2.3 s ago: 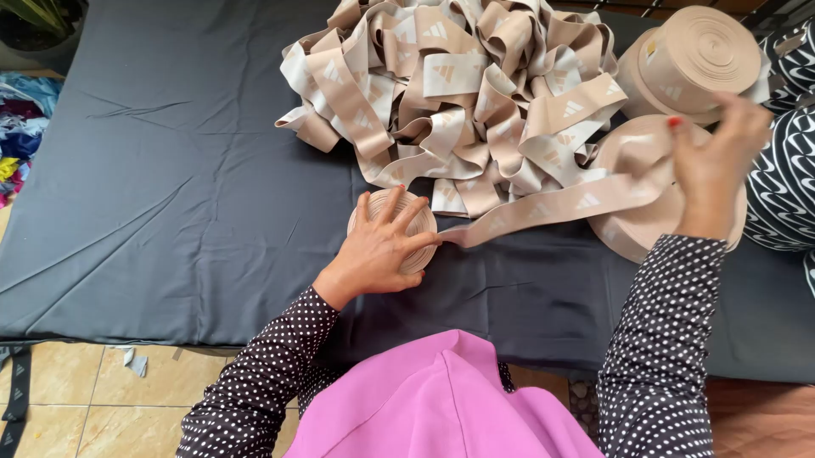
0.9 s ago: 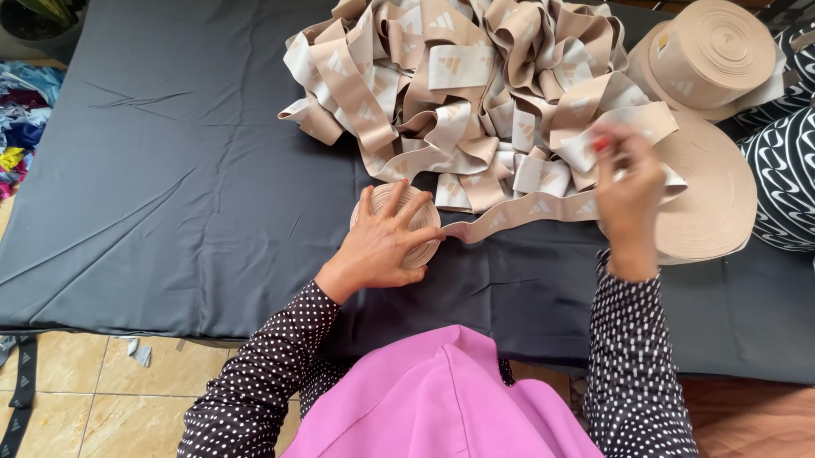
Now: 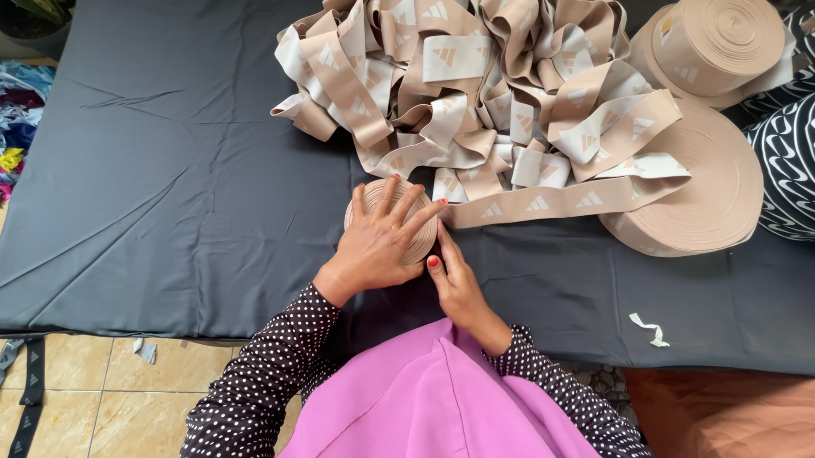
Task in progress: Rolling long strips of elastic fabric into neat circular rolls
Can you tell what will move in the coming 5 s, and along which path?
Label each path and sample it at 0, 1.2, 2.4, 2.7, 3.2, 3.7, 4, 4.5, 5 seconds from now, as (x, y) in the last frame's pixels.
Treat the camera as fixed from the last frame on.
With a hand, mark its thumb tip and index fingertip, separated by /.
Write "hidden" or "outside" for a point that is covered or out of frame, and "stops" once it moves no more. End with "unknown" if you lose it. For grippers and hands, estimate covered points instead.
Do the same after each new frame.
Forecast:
long loose beige elastic strip with logos: (554, 202) (545, 196) (534, 202) stops
left hand: (420, 270)/(443, 207) (437, 252)/(425, 211) (431, 264)/(422, 220) (411, 260)/(401, 213) (430, 252)/(419, 197) (436, 253)/(397, 189) (435, 261)/(400, 192) (423, 275)/(413, 199) (422, 282)/(419, 198)
right hand: (432, 258)/(439, 222) (437, 224)/(424, 203) (431, 226)/(426, 209) (430, 227)/(425, 209) (428, 229)/(424, 210) (425, 230)/(424, 209) (426, 229)/(423, 210) (426, 231)/(422, 212) (427, 226)/(421, 204)

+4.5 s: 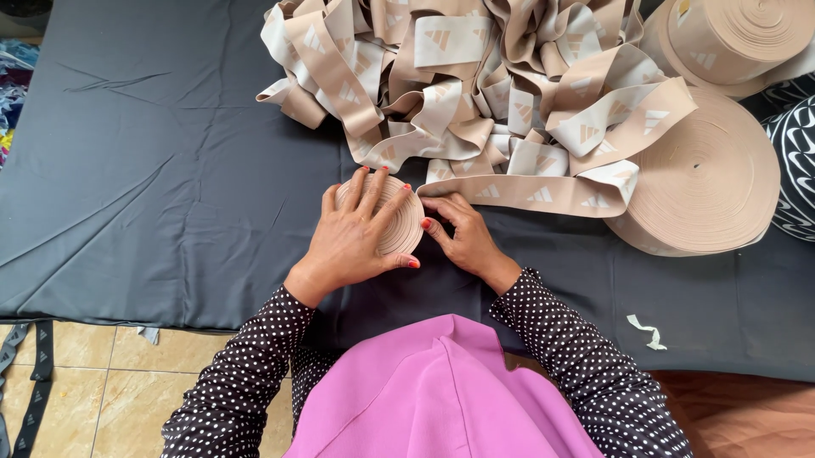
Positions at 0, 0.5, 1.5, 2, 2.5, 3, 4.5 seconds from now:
left hand: (418, 268)/(408, 189) (416, 275)/(414, 188) (424, 258)/(412, 190) (410, 271)/(415, 202) (413, 240)/(387, 174) (409, 258)/(395, 179) (428, 239)/(392, 185)
right hand: (422, 222)/(418, 202) (423, 217)/(417, 194) (436, 210)/(418, 194) (431, 212)/(419, 196) (422, 216)/(419, 199) (427, 212)/(418, 198) (414, 240)/(417, 187)

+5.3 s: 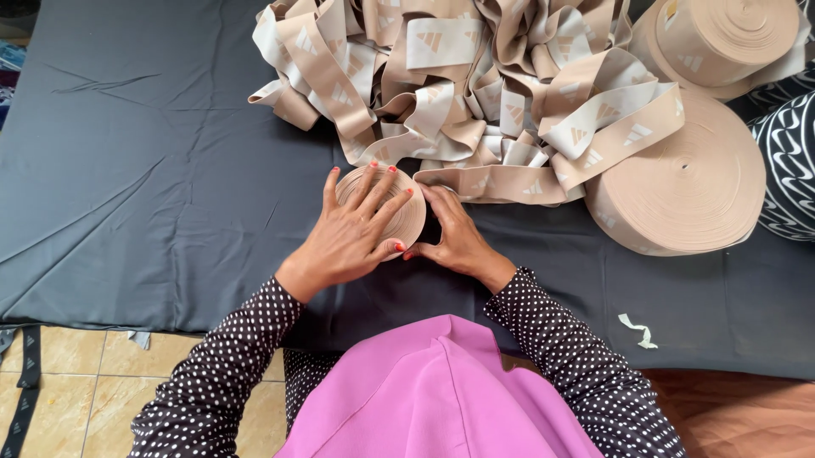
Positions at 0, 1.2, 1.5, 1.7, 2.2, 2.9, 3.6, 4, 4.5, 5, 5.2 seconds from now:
left hand: (411, 249)/(410, 192) (420, 253)/(416, 181) (418, 251)/(418, 185) (412, 263)/(422, 191) (422, 238)/(377, 169) (413, 266)/(416, 185) (407, 214)/(411, 180) (405, 211)/(410, 181) (413, 237)/(416, 185) (429, 246)/(395, 173) (420, 255)/(404, 175)
right hand: (401, 253)/(414, 185) (403, 251)/(414, 186) (400, 253)/(415, 184) (401, 258)/(414, 183) (415, 239)/(411, 182) (425, 208)/(416, 188) (451, 220)/(435, 176) (439, 226)/(434, 178) (433, 209)/(421, 187) stops

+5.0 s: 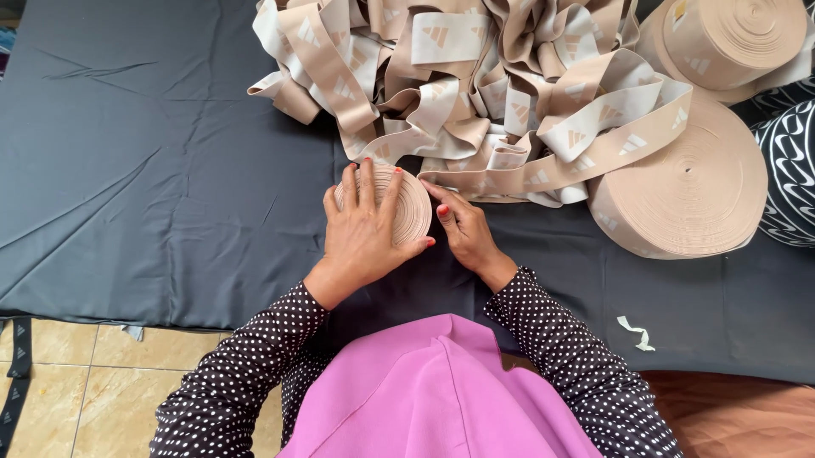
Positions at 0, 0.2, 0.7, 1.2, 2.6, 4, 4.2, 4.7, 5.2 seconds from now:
left hand: (431, 245)/(398, 171) (421, 254)/(407, 173) (418, 269)/(425, 192) (429, 258)/(437, 184) (435, 271)/(429, 193) (421, 262)/(421, 193) (417, 262)/(418, 198) (416, 270)/(421, 198) (423, 265)/(420, 181)
right hand: (439, 206)/(421, 182) (439, 204)/(420, 181) (445, 204)/(420, 183) (456, 200)/(432, 177) (450, 198)/(420, 189) (427, 204)/(420, 203) stops

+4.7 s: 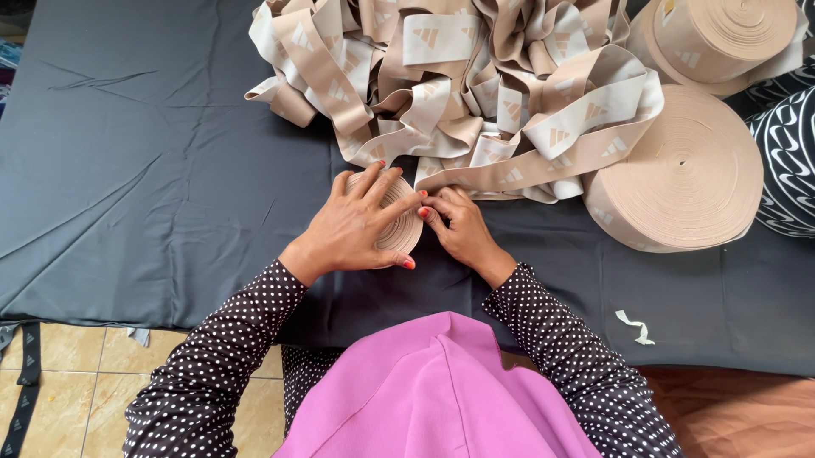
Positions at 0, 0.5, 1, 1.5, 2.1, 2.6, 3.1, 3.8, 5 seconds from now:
long loose beige elastic strip with logos: (522, 170) (521, 171) (519, 168) (519, 169) (521, 166) (521, 169) (526, 164) (533, 160) (557, 248)
left hand: (415, 270)/(419, 198) (423, 265)/(418, 182) (412, 269)/(419, 198) (410, 263)/(413, 198) (413, 265)/(425, 185) (418, 262)/(398, 178) (423, 264)/(424, 192) (430, 247)/(422, 192) (434, 235)/(425, 190)
right hand: (420, 209)/(417, 204) (422, 210)/(417, 206) (417, 219)/(417, 211) (423, 211)/(421, 191) (418, 220)/(416, 194) (425, 216)/(414, 192) (432, 210)/(418, 192) (601, 159)/(594, 124) (596, 129)/(600, 133)

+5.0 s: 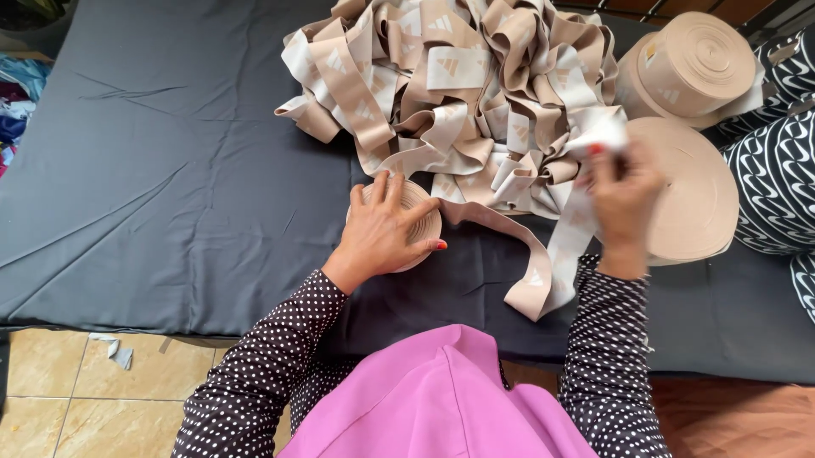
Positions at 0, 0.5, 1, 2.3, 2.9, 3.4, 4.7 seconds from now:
long loose beige elastic strip with logos: (558, 261) (604, 223) (561, 117) (513, 221) (513, 221) (518, 223) (503, 220)
left hand: (445, 243)/(437, 201) (447, 241)/(438, 200) (444, 250)/(439, 206) (441, 259)/(437, 216) (443, 272)/(446, 226) (438, 266)/(440, 198) (426, 295)/(435, 218)
right hand: (597, 150)/(600, 154) (805, 243)/(789, 220) (737, 23)/(719, 5) outside/(663, 434) (457, 259)/(452, 246) (439, 277)/(449, 242) (431, 266)/(441, 217)

